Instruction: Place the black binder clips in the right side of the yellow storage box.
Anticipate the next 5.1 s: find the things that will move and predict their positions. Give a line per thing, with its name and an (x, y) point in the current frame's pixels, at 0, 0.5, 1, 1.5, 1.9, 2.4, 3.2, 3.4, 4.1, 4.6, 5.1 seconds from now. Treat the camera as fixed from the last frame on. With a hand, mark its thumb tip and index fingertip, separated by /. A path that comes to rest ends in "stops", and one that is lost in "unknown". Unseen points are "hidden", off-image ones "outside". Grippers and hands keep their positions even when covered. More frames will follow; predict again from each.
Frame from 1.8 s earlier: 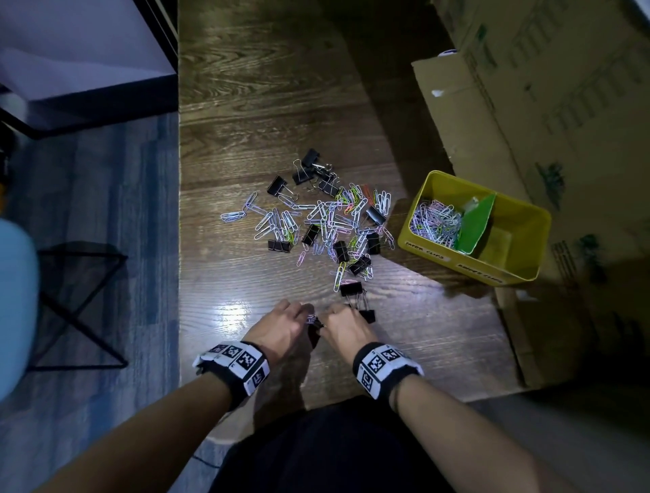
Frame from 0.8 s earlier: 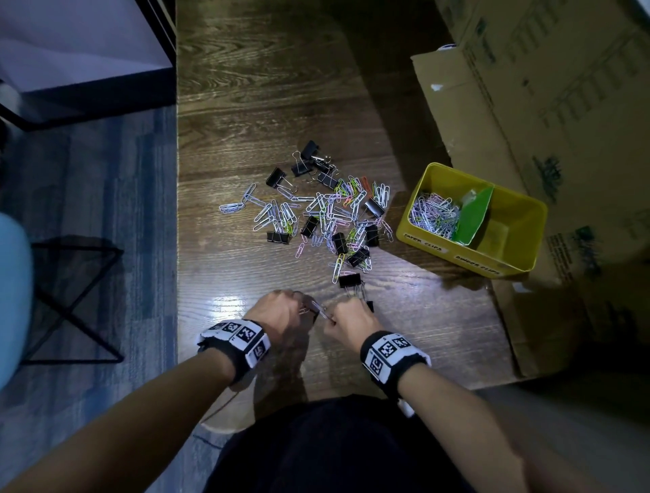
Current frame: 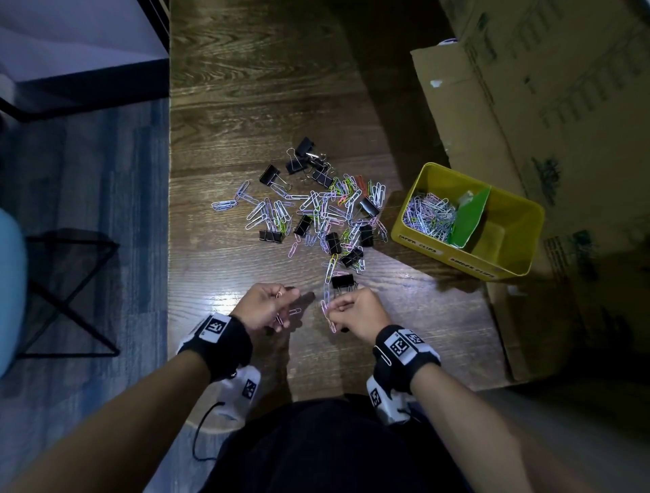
yellow storage box: (469, 222) (469, 222) (469, 222) (469, 222) (469, 222) (469, 222) (469, 222) (469, 222) (485, 210) stops
black binder clip: (343, 281) (343, 281) (343, 281) (343, 281) (356, 285) (359, 296) (357, 303) stops
black binder clip: (303, 226) (303, 226) (303, 226) (303, 226) (303, 226) (303, 226) (307, 214) (304, 220) (309, 213) (304, 216) (279, 176)
black binder clip: (352, 257) (352, 257) (352, 257) (352, 257) (353, 257) (353, 250) hidden hidden (403, 260) stops
black binder clip: (366, 235) (366, 235) (366, 235) (366, 235) (366, 235) (366, 235) (366, 235) (366, 233) (386, 217) (387, 196) (387, 198)
small bunch of paper clips: (279, 308) (343, 265) (418, 214) hidden hidden hidden hidden hidden hidden hidden hidden
small bunch of paper clips: (328, 315) (339, 313) (439, 229) (442, 201) hidden hidden hidden hidden hidden hidden hidden
left hand: (300, 290)/(288, 307) (298, 318)/(292, 320) (419, 199)/(423, 206) (393, 202)/(403, 200) (353, 298)/(356, 272) (350, 304)/(351, 299) (305, 211)/(311, 205) (287, 199)/(290, 194) (299, 207)/(307, 209) (301, 214)/(298, 209) (282, 161)/(276, 162)
right hand: (327, 317)/(328, 315) (339, 315)/(339, 312) (436, 224)/(439, 221) (438, 211)/(437, 197) (381, 257)/(367, 238) (368, 246)/(359, 246) (378, 253)/(376, 244) (371, 249)/(363, 224) (392, 222)/(392, 213) (376, 216)/(377, 188) (375, 206)/(374, 189)

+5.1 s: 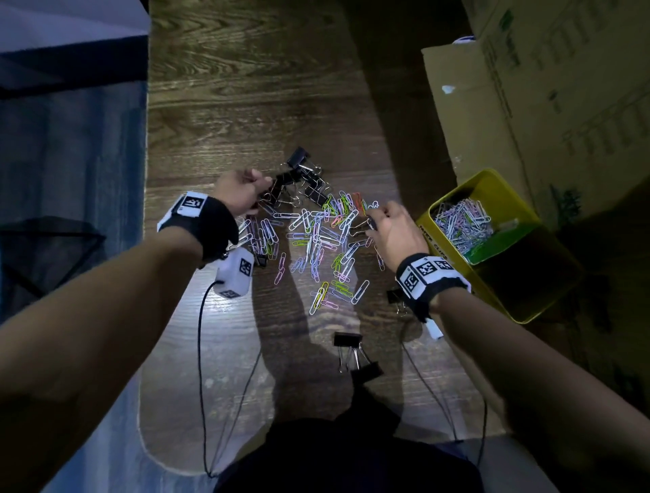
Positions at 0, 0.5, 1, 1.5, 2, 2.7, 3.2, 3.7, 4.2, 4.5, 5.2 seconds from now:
black binder clip: (260, 261) (259, 264) (217, 186) stops
black binder clip: (266, 193) (254, 200) stops
black binder clip: (386, 222) (386, 225) (395, 226) (403, 220) stops
bunch of colored paper clips: hidden hidden hidden hidden hidden hidden (315, 271) (291, 273) (287, 256) (417, 192) hidden
bunch of colored paper clips: hidden hidden hidden hidden hidden hidden hidden (329, 274) (369, 263) (454, 239) (469, 208)
left hand: (270, 178)/(263, 179) (266, 268)/(263, 262) (202, 188)/(180, 167) (284, 264)/(271, 235) (322, 278)/(315, 246) (334, 303)/(340, 267) (308, 289)/(314, 266) (298, 280)/(295, 267) (294, 255)/(296, 244) (421, 199)/(428, 184) (449, 200)/(460, 197)
right hand: (372, 231)/(372, 211) (399, 237)/(393, 218) (396, 254)/(387, 226) (336, 296)/(324, 265) (338, 291)/(333, 256) (348, 304)/(361, 270) (327, 299)/(331, 259) (322, 281)/(331, 263) (363, 269)/(372, 253) (444, 249)/(457, 228) (467, 216)/(473, 196)

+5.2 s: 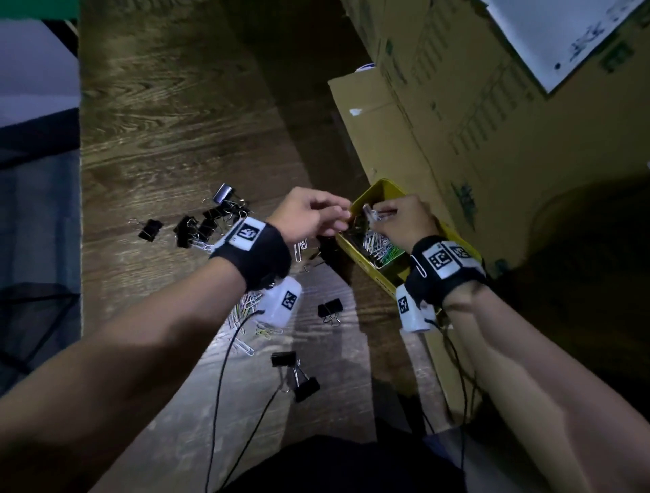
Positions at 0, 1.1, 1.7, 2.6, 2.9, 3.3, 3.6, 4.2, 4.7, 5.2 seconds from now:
black binder clip: (283, 359) (294, 358) (299, 358) (307, 359) stops
few pale paper clips: hidden hidden hidden (220, 310) (269, 256) hidden hidden hidden hidden hidden
few white paper clips: hidden hidden hidden (261, 303) (319, 251) (376, 196) (363, 220) hidden hidden hidden
left hand: (342, 212)/(351, 208) (244, 346)/(237, 282) (236, 334)/(244, 303) (210, 314)/(214, 302) (254, 261)/(259, 251) (370, 235)/(372, 233) (334, 223)/(354, 222) (240, 323)/(252, 308) (239, 357)/(243, 311) (240, 358)/(247, 335)
right hand: (370, 223)/(375, 204) (281, 367)/(286, 352) (263, 329)/(256, 302) (271, 304)/(273, 296) (326, 253)/(331, 241) (386, 196)/(393, 185) (366, 219)/(369, 207) (294, 292)/(289, 283) (264, 351)/(259, 306) (258, 342)/(256, 312)

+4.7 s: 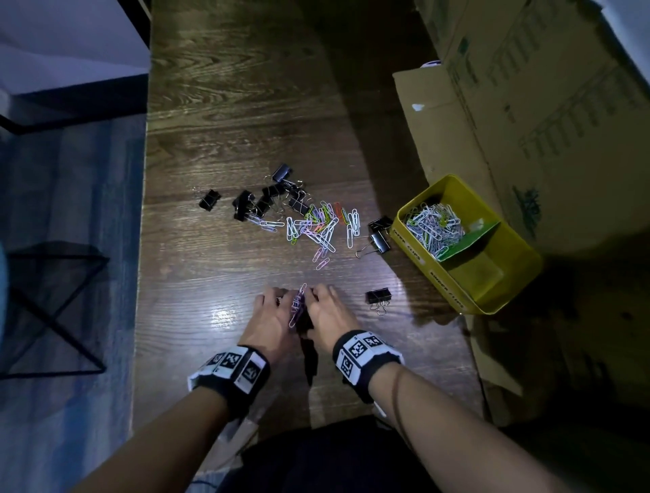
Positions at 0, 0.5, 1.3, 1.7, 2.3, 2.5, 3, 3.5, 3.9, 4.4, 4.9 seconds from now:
few pink paper clips: hidden hidden (292, 308) (268, 311) (276, 316) (278, 323) (266, 311) (251, 296) (263, 293) (279, 293) (341, 257)
few pastel paper clips: hidden hidden (306, 312) (322, 309) (322, 307) (316, 309) (303, 312) hidden hidden hidden hidden
left hand: (286, 332)/(293, 289) (289, 333)/(296, 312) (287, 308)/(290, 298) (258, 311)/(267, 302) (279, 327)/(279, 297) (275, 337)/(280, 314) (275, 341)/(274, 336) (251, 294)/(255, 301) (271, 264)/(260, 291) (302, 295)/(284, 301) (290, 299)/(289, 304)
right hand: (311, 329)/(309, 286) (306, 320)/(305, 291) (313, 317)/(313, 315) (319, 306)/(314, 297) (314, 288)/(318, 300) (294, 305)/(316, 318) (310, 305)/(304, 312) (311, 320)/(314, 319) (318, 316)/(312, 315) (316, 317)/(313, 315) (321, 310)/(317, 312)

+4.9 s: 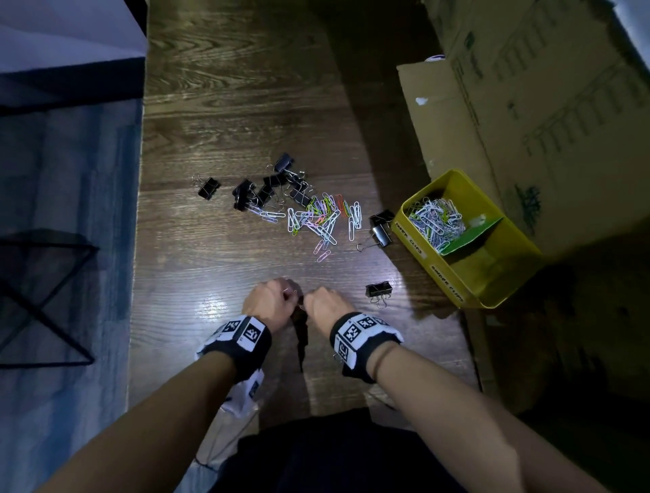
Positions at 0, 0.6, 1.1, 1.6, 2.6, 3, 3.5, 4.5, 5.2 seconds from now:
black binder clip: (243, 189) (243, 189) (243, 189) (243, 188) (232, 165) stops
black binder clip: (274, 180) (274, 180) (274, 180) (271, 170) stops
few pink paper clips: (344, 249) (437, 198) hidden hidden hidden hidden hidden hidden hidden
left hand: (290, 291)/(289, 296) (434, 190)/(438, 195) (397, 194)/(411, 193) (274, 198)/(295, 180) (290, 252)/(284, 226) (318, 223)/(315, 199) (329, 240)/(327, 213) (311, 310)/(311, 273) (298, 317)/(302, 297)
right hand: (322, 302)/(317, 304) (457, 182)/(456, 190) (443, 201)/(441, 193) (355, 240)/(343, 227) (306, 255)/(317, 218) (314, 261)/(328, 221) (327, 272)/(349, 230) (322, 324)/(318, 289) (325, 321)/(321, 303)

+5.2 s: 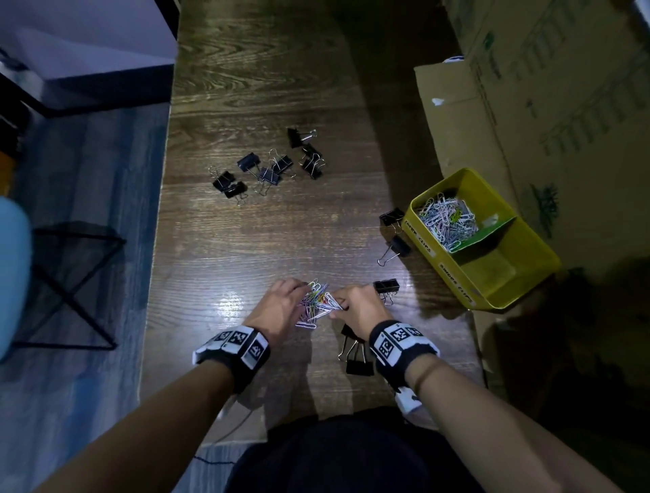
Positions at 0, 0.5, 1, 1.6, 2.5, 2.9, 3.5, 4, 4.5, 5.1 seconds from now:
bunch of colored paper clips: (307, 303) (302, 296) (312, 242) (461, 189) hidden hidden hidden hidden hidden hidden
bunch of white paper clips: (329, 302) (328, 301) (390, 252) (467, 199) hidden hidden hidden hidden hidden hidden
few white and green paper clips: hidden hidden hidden hidden hidden hidden (300, 318) (297, 306) (331, 228) hidden
few yellow and white paper clips: hidden hidden hidden hidden hidden hidden (311, 320) (324, 307) (370, 269) (475, 189)
left hand: (304, 310)/(310, 291) (298, 300)/(298, 296) (315, 246)/(316, 238) (461, 200)/(463, 193) (328, 315)/(335, 305) (293, 340)/(312, 287) (302, 323)/(304, 314) (289, 308)/(293, 305) (321, 248)/(324, 238) (438, 207)/(443, 207)
right hand: (331, 315)/(328, 298) (327, 313)/(327, 296) (386, 264)/(392, 243) (465, 206)/(461, 195) (349, 313)/(346, 297) (322, 347)/(336, 301) (318, 320)/(317, 316) (314, 319)/(322, 302) (361, 270)/(371, 250) (465, 185)/(485, 172)

